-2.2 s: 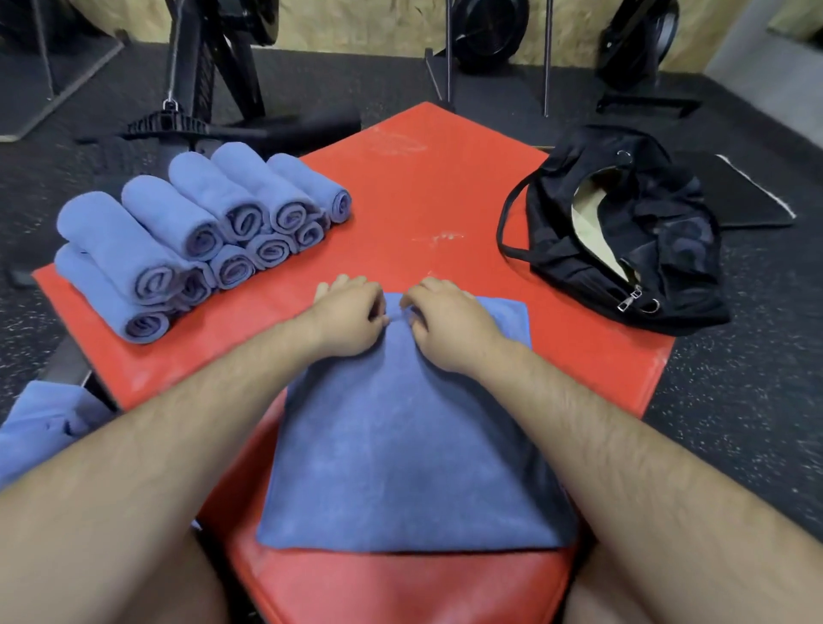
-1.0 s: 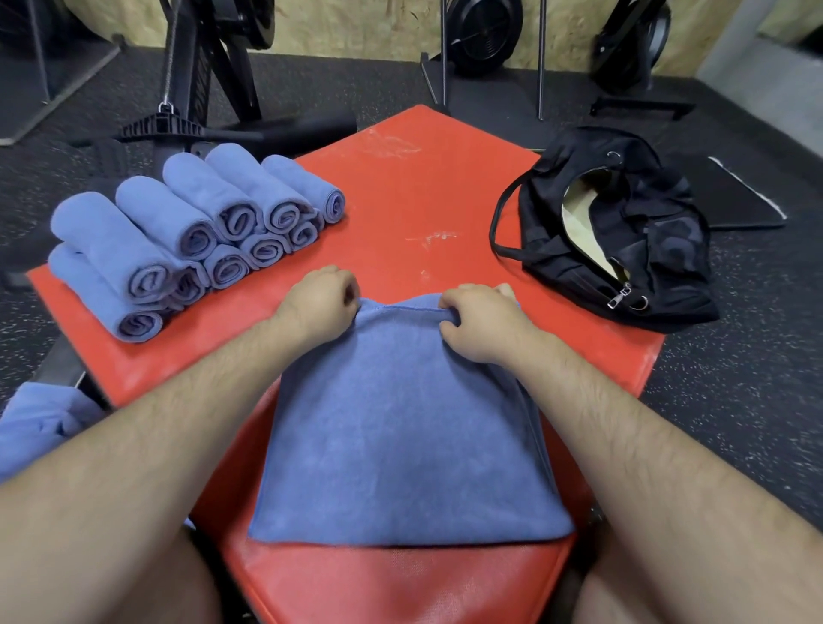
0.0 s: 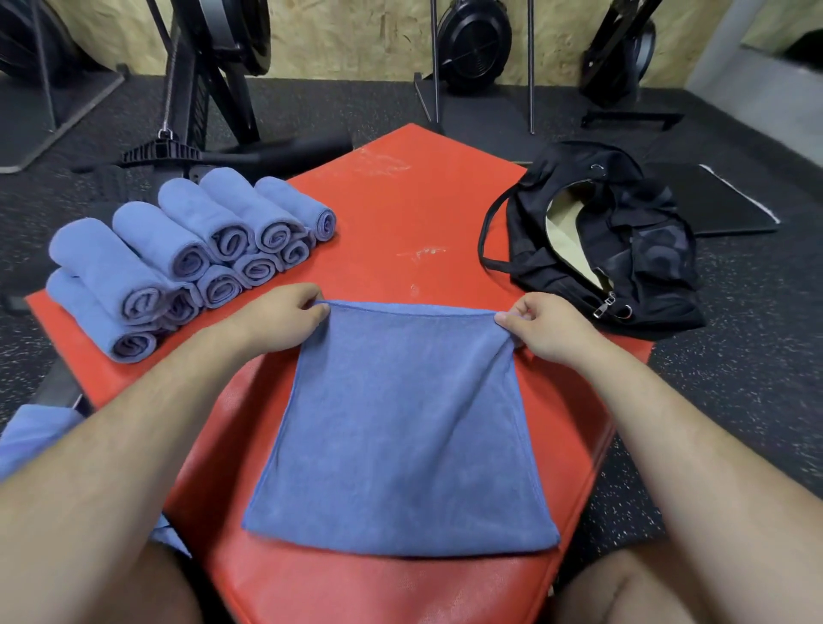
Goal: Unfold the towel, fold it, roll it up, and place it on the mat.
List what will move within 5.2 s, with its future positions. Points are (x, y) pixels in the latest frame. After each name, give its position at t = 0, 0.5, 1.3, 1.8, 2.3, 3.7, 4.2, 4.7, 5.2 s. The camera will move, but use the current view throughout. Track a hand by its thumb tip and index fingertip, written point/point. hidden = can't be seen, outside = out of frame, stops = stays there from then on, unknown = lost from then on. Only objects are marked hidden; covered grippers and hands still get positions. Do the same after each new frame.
blue towel: (404, 427) (402, 415) (400, 384) (385, 367) (378, 227) (389, 387) (377, 391) (382, 384) (378, 395)
left hand: (323, 304)/(314, 317) (332, 301)/(323, 299) (309, 259)/(300, 260) outside (137, 19)/(142, 25) (285, 334)/(284, 339) (374, 353)/(383, 345) (342, 378)/(329, 378) (346, 434)/(346, 425)
right hand: (497, 317)/(513, 328) (492, 310)/(505, 313) (510, 287)/(515, 288) (718, 184)/(723, 201) (612, 81)/(595, 84) (495, 351)/(493, 349) (379, 430)/(377, 410) (433, 385)/(420, 381) (438, 472)/(433, 470)

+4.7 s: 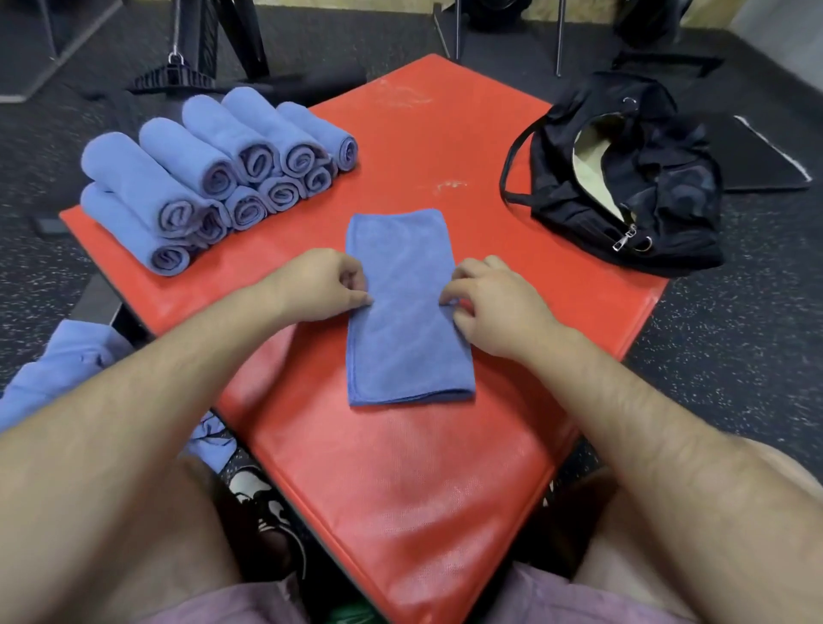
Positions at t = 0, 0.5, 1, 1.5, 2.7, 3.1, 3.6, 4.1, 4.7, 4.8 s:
blue towel: (405, 306) (404, 314) (409, 321) (409, 312) (417, 313) (420, 309) (422, 309) (424, 329) (425, 347) (425, 348)
left hand: (366, 300)/(355, 298) (373, 345)/(372, 338) (381, 425)/(373, 404) (365, 402)/(373, 378) (367, 343)/(367, 341) (369, 353)/(377, 334) (388, 342)/(383, 317) (389, 332)/(387, 323) (399, 347)/(395, 329) (401, 339)/(392, 334)
right hand: (454, 307)/(441, 305) (457, 381)/(453, 380) (468, 409)/(456, 391) (467, 373)/(461, 365) (465, 353)/(461, 356) (470, 358)/(457, 337) (459, 352)/(463, 331) (465, 342)/(481, 352) (459, 358)/(475, 356) (461, 355)/(471, 357)

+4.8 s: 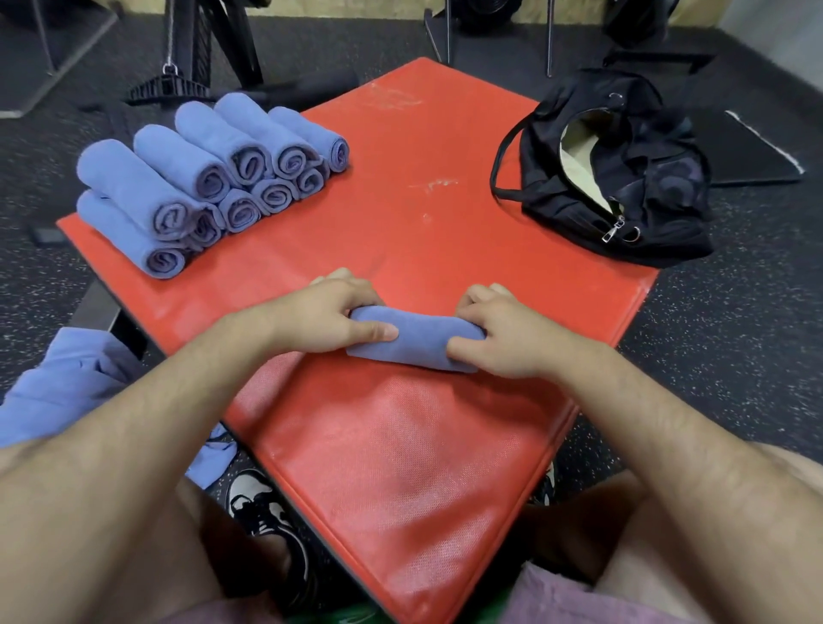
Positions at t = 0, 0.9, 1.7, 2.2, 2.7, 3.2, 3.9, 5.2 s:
blue towel: (415, 338) (422, 255) (328, 119) (271, 98) (281, 111) (281, 107) (295, 117) (295, 117)
blue towel with Yoga Fitness logo: hidden hidden hidden hidden hidden hidden outside (45, 412)
left hand: (393, 331)/(384, 328) (399, 289)/(404, 237) (336, 186)/(302, 102) (265, 155)/(242, 134) (265, 158)/(246, 121) (247, 139)/(237, 111) outside (26, 420)/(41, 414)
right hand: (452, 345)/(463, 348) (445, 279)/(455, 229) (300, 149)/(335, 126) (267, 97)/(280, 89) (286, 113)/(287, 106) (278, 100)/(286, 86) outside (40, 401)/(35, 388)

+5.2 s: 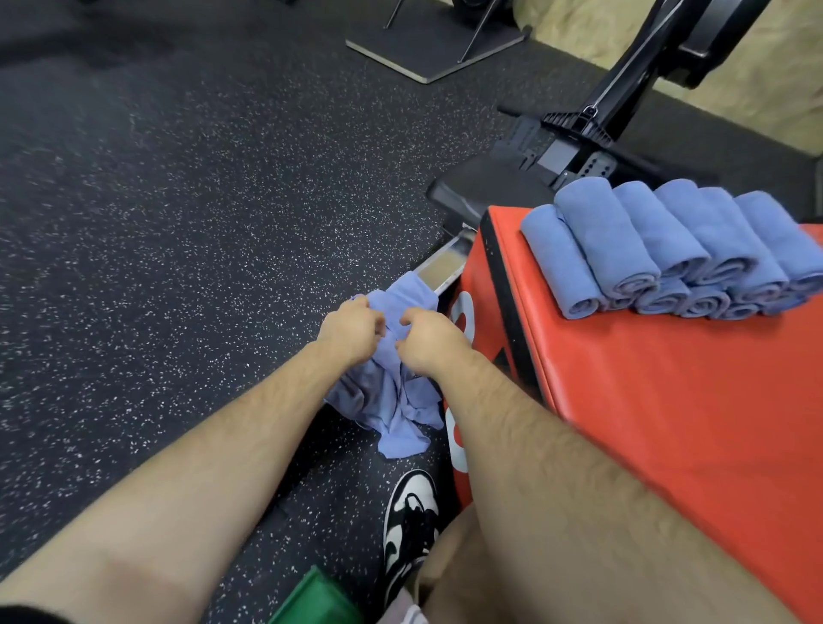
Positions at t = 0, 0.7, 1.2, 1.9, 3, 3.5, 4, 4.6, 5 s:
blue towel with Yoga Fitness logo: (392, 341) (413, 315) outside outside outside outside outside outside outside
left hand: (373, 334)/(380, 335) (421, 245)/(429, 226) outside outside outside outside outside outside outside
right hand: (408, 340)/(404, 322) (449, 227)/(443, 227) outside outside outside outside outside outside unknown

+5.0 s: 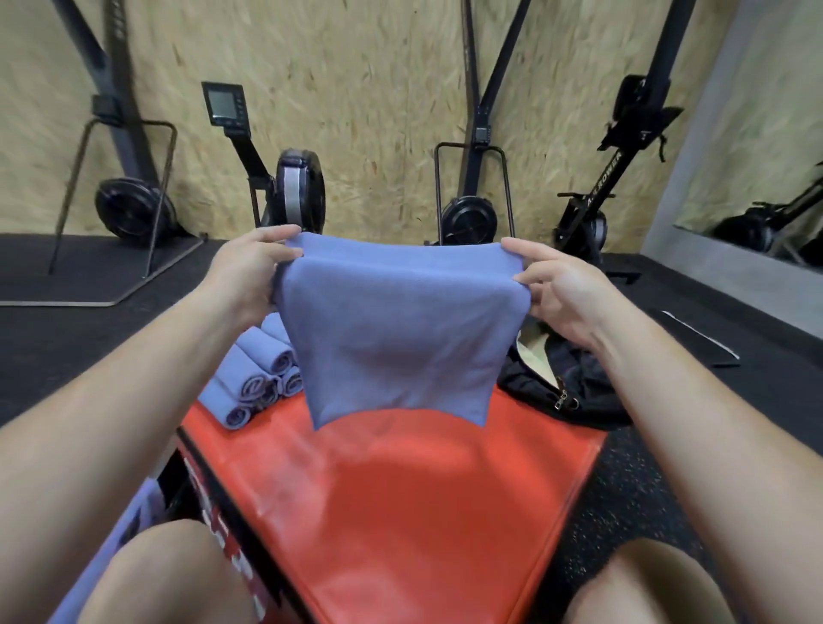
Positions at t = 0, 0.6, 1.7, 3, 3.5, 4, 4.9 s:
blue towel with Yoga Fitness logo: (401, 328) (402, 390) (413, 435) (412, 481) (411, 481) (416, 478) (413, 460)
left hand: (298, 255)/(300, 231) (305, 274)/(307, 259) (324, 473)/(327, 479) (375, 421)/(370, 409) (365, 411)/(357, 409) (360, 404)/(357, 404) (356, 386)/(350, 389)
right hand: (517, 282)/(500, 247) (509, 295)/(504, 282) (498, 477)/(499, 490) (456, 425)/(453, 412) (461, 414)/(465, 412) (476, 403)/(481, 406) (476, 389)/(478, 390)

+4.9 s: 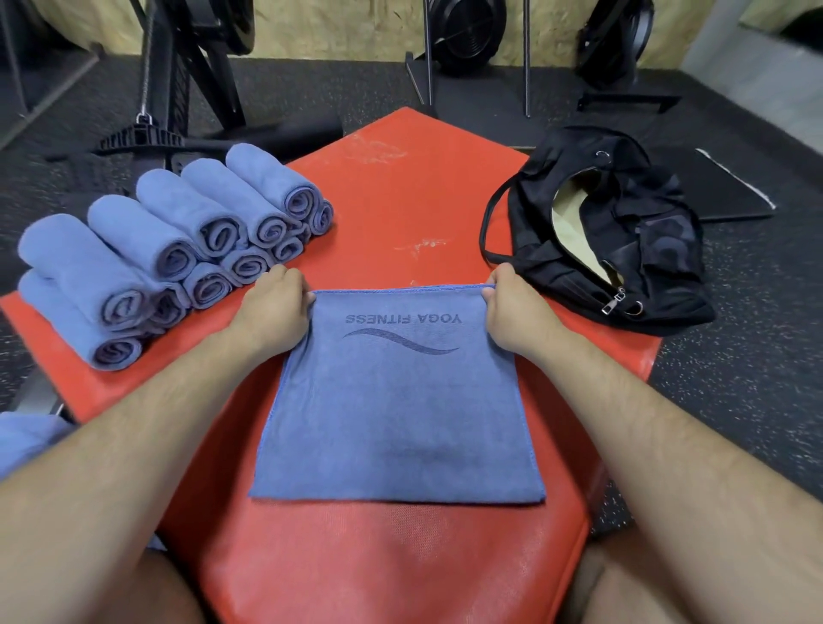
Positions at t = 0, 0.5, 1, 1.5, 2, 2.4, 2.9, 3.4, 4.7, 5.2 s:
blue towel with Yoga Fitness logo: (399, 392) (399, 392) outside (400, 402) (393, 254) (386, 447) (384, 395) (382, 376) (382, 416) (384, 432)
left hand: (308, 291)/(300, 295) (272, 271)/(260, 282) unknown
right hand: (489, 291)/(492, 291) (520, 290)/(526, 290) outside (745, 138)/(744, 130) (588, 271)/(590, 264) (568, 478)/(571, 457) (497, 342)/(488, 337) (481, 341)/(473, 328) (432, 469)/(426, 458) (452, 549)/(446, 540)

